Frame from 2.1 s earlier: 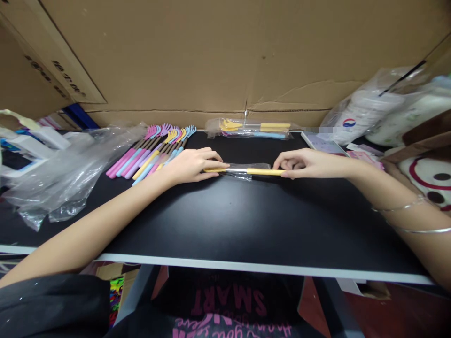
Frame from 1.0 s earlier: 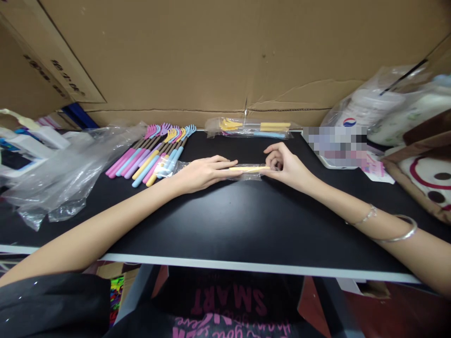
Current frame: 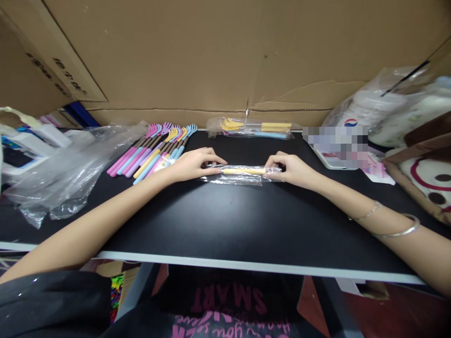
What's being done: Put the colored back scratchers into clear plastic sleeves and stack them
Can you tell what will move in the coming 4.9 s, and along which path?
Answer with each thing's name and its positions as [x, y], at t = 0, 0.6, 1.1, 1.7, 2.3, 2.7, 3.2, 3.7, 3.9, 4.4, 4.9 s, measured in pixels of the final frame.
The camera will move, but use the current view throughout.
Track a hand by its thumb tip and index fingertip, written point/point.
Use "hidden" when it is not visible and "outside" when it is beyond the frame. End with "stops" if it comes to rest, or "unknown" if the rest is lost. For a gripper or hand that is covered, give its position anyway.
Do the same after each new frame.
yellow back scratcher in clear sleeve: [227, 172] [226, 172] [234, 156] [241, 171] [238, 171] [240, 176] stops
left hand: [222, 171]/[226, 164] [223, 172]/[224, 169] [228, 156]/[233, 153] [245, 163]/[243, 164] [240, 164]/[239, 166] [230, 175]/[240, 172] stops
right hand: [261, 176]/[266, 172] [260, 174]/[264, 172] [268, 158]/[270, 154] [261, 170]/[260, 170] [253, 190]/[246, 194] [262, 177]/[258, 180] [305, 134]/[305, 131] [315, 133]/[312, 133] [315, 133]/[312, 133] [321, 129]/[317, 128] [312, 132]/[311, 129]

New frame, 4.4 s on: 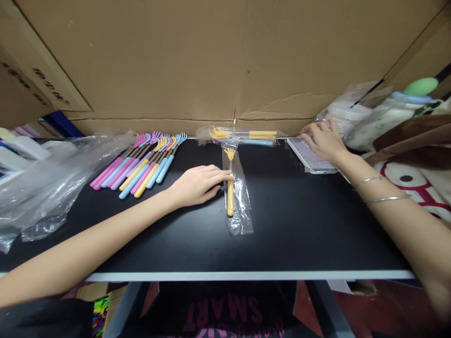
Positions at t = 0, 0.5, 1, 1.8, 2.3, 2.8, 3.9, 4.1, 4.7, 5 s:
left hand: [218, 185]/[231, 179] [219, 185]/[231, 179] [219, 185]/[232, 179] [219, 185]/[233, 179] [222, 188]/[233, 178] [229, 206]/[236, 209] [234, 209]/[228, 205] [236, 204]/[229, 203] [236, 199]/[233, 195] [232, 200]/[231, 197]
right hand: [302, 136]/[299, 134] [295, 138]/[294, 136] [311, 148]/[303, 152] [335, 153]/[323, 158] [271, 190]/[259, 186] [250, 195]/[240, 195] [243, 205]/[240, 209] [243, 205]/[243, 209] [243, 201]/[243, 198] [246, 202]/[233, 202]

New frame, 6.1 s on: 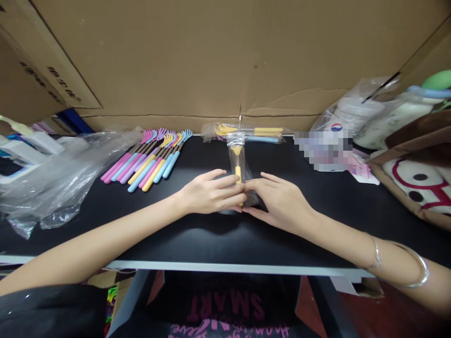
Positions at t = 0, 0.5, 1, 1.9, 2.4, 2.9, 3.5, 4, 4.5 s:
yellow back scratcher in clear sleeve: [239, 173] [230, 172] [235, 161] [237, 171] [238, 175] [239, 175] [239, 175] [240, 177] [239, 170]
left hand: [247, 208]/[243, 195] [240, 183]/[236, 170] [210, 161]/[208, 158] [213, 170]/[208, 171] [214, 171]/[214, 167] [209, 163]/[204, 167] [209, 166]/[206, 168] [209, 167]/[208, 167] [209, 157]/[208, 158]
right hand: [244, 202]/[242, 192] [256, 186]/[255, 182] [274, 156]/[277, 158] [270, 163]/[273, 167] [270, 168]/[269, 166] [271, 167]/[276, 168] [271, 167]/[274, 167] [268, 173]/[273, 162] [271, 168]/[273, 155]

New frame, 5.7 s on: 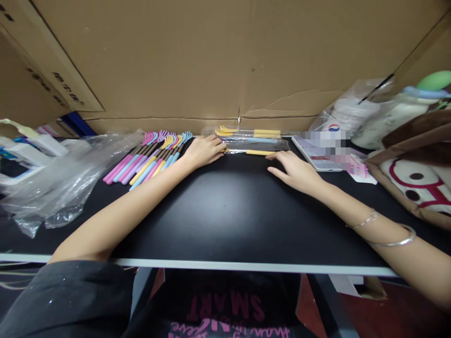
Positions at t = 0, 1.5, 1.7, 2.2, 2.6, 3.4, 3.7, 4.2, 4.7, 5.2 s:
empty clear plastic sleeve: hidden hidden hidden hidden [99, 159] [130, 131] [213, 166] [221, 185] [228, 185] [236, 178]
left hand: [222, 152]/[221, 150] [109, 160]/[102, 154] [109, 165]/[97, 160] [107, 168]/[95, 163] [106, 168]/[102, 159] [121, 135]/[120, 131] [206, 168]/[218, 162] [242, 196]/[245, 183] [233, 193]/[237, 183] [214, 184]/[220, 178]
right hand: [268, 168]/[264, 161] [267, 170]/[266, 173] [265, 171]/[266, 174] [266, 173]/[265, 175] [266, 174]/[265, 175] [266, 175]/[264, 175] [269, 173]/[265, 171] [265, 175]/[258, 171] [263, 189]/[255, 186] [275, 182]/[268, 183]

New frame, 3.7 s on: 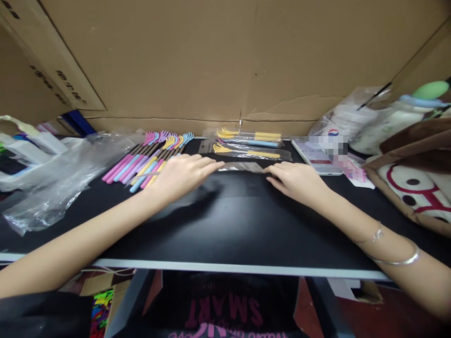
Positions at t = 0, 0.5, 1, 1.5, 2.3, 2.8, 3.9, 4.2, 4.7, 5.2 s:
empty clear plastic sleeve: [215, 167] [222, 187] [229, 186] [236, 180] [240, 176] [241, 168] [228, 162] [242, 185] [239, 182] [239, 180]
left hand: [208, 169]/[219, 164] [242, 198]/[246, 185] [234, 195]/[238, 185] [215, 186]/[220, 180] [208, 176]/[208, 176] [204, 166]/[206, 165] [221, 167]/[216, 175] [243, 208]/[242, 211] [240, 206]/[248, 207] [242, 208]/[251, 205]
right hand: [269, 175]/[266, 174] [266, 177]/[259, 173] [264, 191]/[256, 188] [276, 185]/[268, 185] [276, 170]/[273, 170] [279, 169]/[278, 166] [272, 171]/[268, 166] [256, 188]/[244, 178] [256, 190]/[240, 177] [254, 193]/[240, 179]

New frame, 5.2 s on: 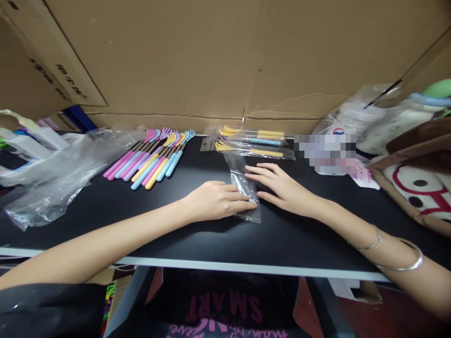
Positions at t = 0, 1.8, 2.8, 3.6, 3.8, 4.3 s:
empty clear plastic sleeve: [241, 178] [248, 174] [248, 174] [248, 174] [248, 174] [232, 180]
yellow back scratcher: [151, 159] [151, 159] [170, 115] [256, 160] [270, 152] [270, 155]
left hand: [244, 207]/[253, 204] [168, 152]/[152, 151] [179, 119]/[168, 120] [254, 162]/[253, 164] [240, 171]/[248, 171] [232, 187]/[224, 178]
right hand: [256, 192]/[242, 178] [255, 193]/[250, 174] [257, 194]/[247, 172] [265, 173]/[260, 166] [272, 160]/[270, 159] [271, 158]/[269, 165]

